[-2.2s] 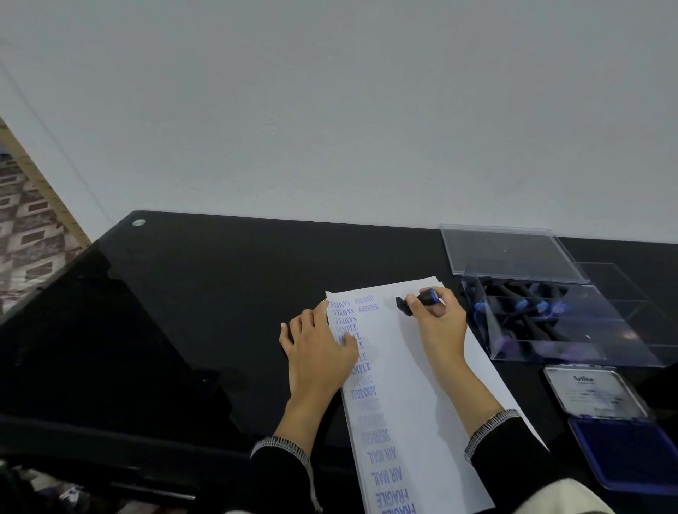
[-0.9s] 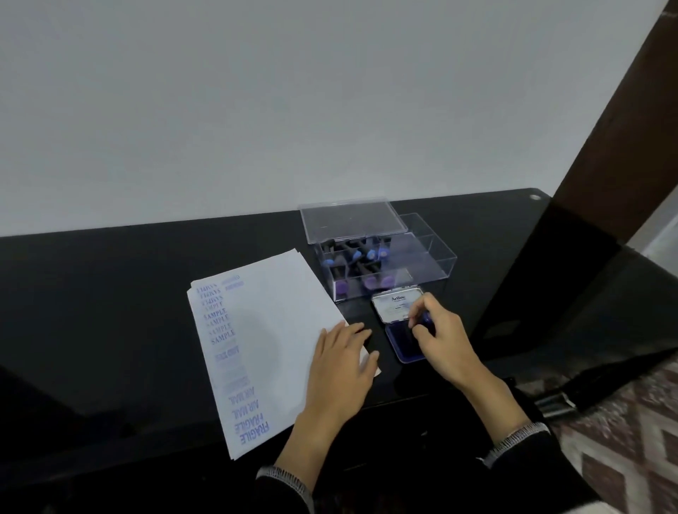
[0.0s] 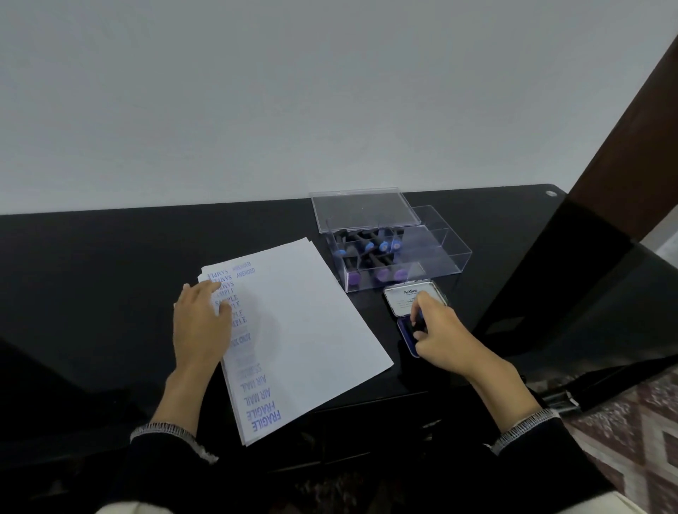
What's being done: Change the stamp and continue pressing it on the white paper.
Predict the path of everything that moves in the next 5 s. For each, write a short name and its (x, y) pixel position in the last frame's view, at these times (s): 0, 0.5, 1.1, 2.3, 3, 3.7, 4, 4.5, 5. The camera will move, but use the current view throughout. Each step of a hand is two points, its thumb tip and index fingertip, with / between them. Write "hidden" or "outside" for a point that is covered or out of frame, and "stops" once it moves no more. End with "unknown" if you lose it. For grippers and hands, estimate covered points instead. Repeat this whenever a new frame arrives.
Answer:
black rubber stamp with blue cap: (420, 321) (413, 326) (426, 319) (418, 318) (414, 322) (414, 319) (413, 319) (333, 291) (253, 256)
left hand: (224, 302)/(216, 282) (227, 306)/(209, 289) (220, 308)/(207, 291) (222, 306)/(208, 293) (222, 308)/(209, 294) (221, 307)/(208, 294) (221, 307)/(209, 294) (222, 306)/(217, 292) (224, 308)/(217, 293)
right hand: (422, 339)/(415, 323) (415, 349)/(411, 326) (425, 329)/(422, 320) (421, 329)/(415, 320) (420, 337)/(413, 321) (420, 337)/(411, 320) (422, 339)/(413, 321) (335, 294)/(331, 282) (251, 253)/(252, 247)

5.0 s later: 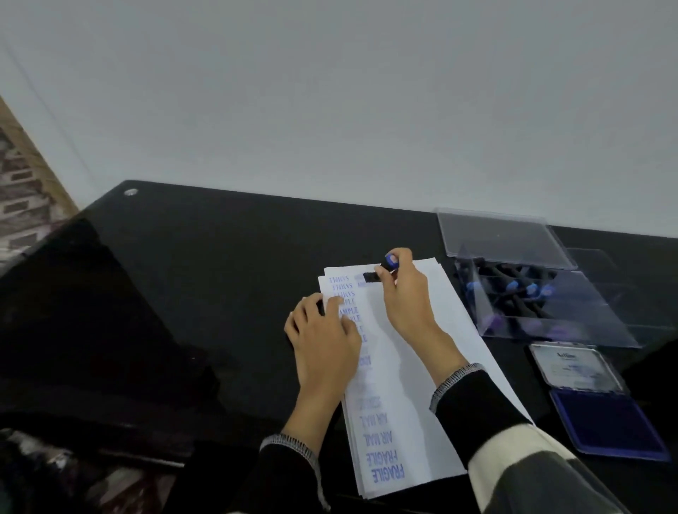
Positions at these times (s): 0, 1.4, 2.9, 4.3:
black rubber stamp with blue cap: (383, 269) (370, 280) stops
left hand: (343, 319)/(337, 300) (349, 315)/(345, 298) (337, 312)/(325, 289) (337, 312)/(325, 290)
right hand: (382, 266)/(385, 260) (369, 277)/(371, 265) stops

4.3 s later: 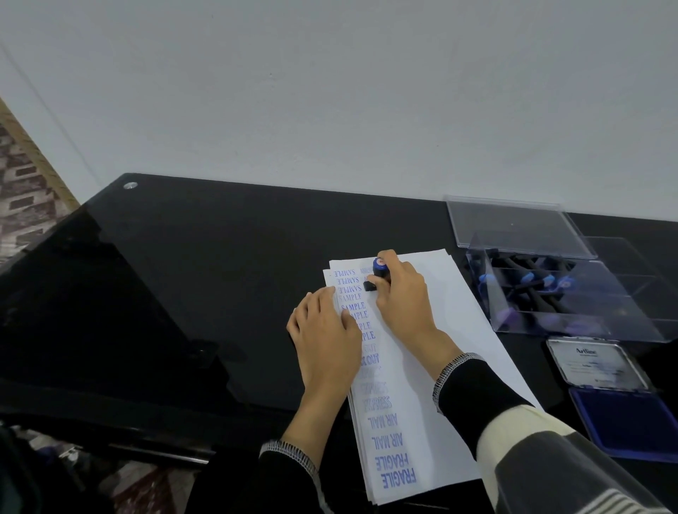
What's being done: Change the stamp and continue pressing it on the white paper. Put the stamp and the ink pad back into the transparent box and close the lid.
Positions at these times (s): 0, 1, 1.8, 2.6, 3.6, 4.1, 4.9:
black rubber stamp with blue cap: (377, 276) (377, 276) (426, 270) (545, 269) (616, 254) (608, 264) (596, 280)
left hand: (343, 308)/(330, 285) (344, 307)/(330, 285) (344, 307)/(332, 287) (411, 301)/(415, 286) (526, 314)/(515, 282) (527, 315)/(515, 283) (470, 299)/(482, 307)
right hand: (373, 276)/(377, 262) (373, 278)/(376, 261) (421, 266)/(431, 262) (539, 275)/(548, 263) (611, 255)/(611, 248) (606, 265)/(602, 253) (603, 309)/(590, 302)

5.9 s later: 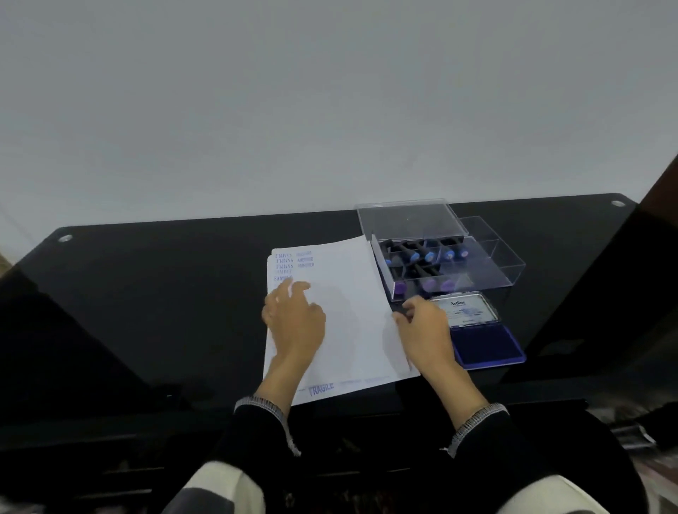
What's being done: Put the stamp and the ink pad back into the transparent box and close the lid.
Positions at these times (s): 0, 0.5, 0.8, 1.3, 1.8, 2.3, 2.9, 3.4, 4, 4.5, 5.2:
Artline ink pad: (475, 329) (469, 328) (459, 336) (405, 296) (330, 299) (342, 292) (497, 241) (470, 261) (474, 268) stops
left hand: (309, 303)/(309, 286) (405, 329)/(412, 326) (404, 313)/(410, 322) (368, 298)/(384, 295) (299, 302)/(314, 288) (329, 295)/(324, 278) (408, 293)/(394, 264) (399, 292)/(392, 264) (393, 292)/(393, 265) (358, 245)/(365, 241) (376, 223)/(372, 227)
right hand: (396, 311)/(403, 310) (496, 307)/(496, 317) (495, 318)/(486, 317) (443, 282)/(437, 279) (366, 290)/(353, 276) (358, 289)/(367, 282) (518, 240)/(528, 227) (493, 248)/(494, 244) (479, 257)/(476, 258) (446, 279)/(446, 273) (448, 275)/(445, 277)

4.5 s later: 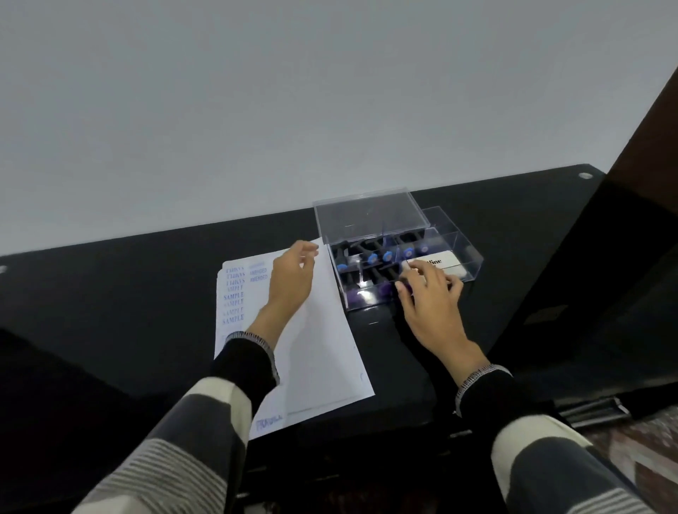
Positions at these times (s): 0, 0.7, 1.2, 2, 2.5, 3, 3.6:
transparent lidded stamp box: (403, 260) (403, 256) (403, 254) (404, 256) (402, 258) (383, 227) (367, 205)
left hand: (307, 254)/(317, 249) (330, 225)/(326, 230) (331, 220)/(333, 229) (350, 287)/(356, 289) (280, 306)/(280, 294) (241, 313)/(225, 301) (236, 309)/(224, 298)
right hand: (402, 284)/(403, 277) (403, 280)/(403, 280) (409, 279)/(409, 262) (458, 267)/(461, 252) (404, 291)/(407, 260) (363, 253)/(364, 232) (362, 247)/(366, 211)

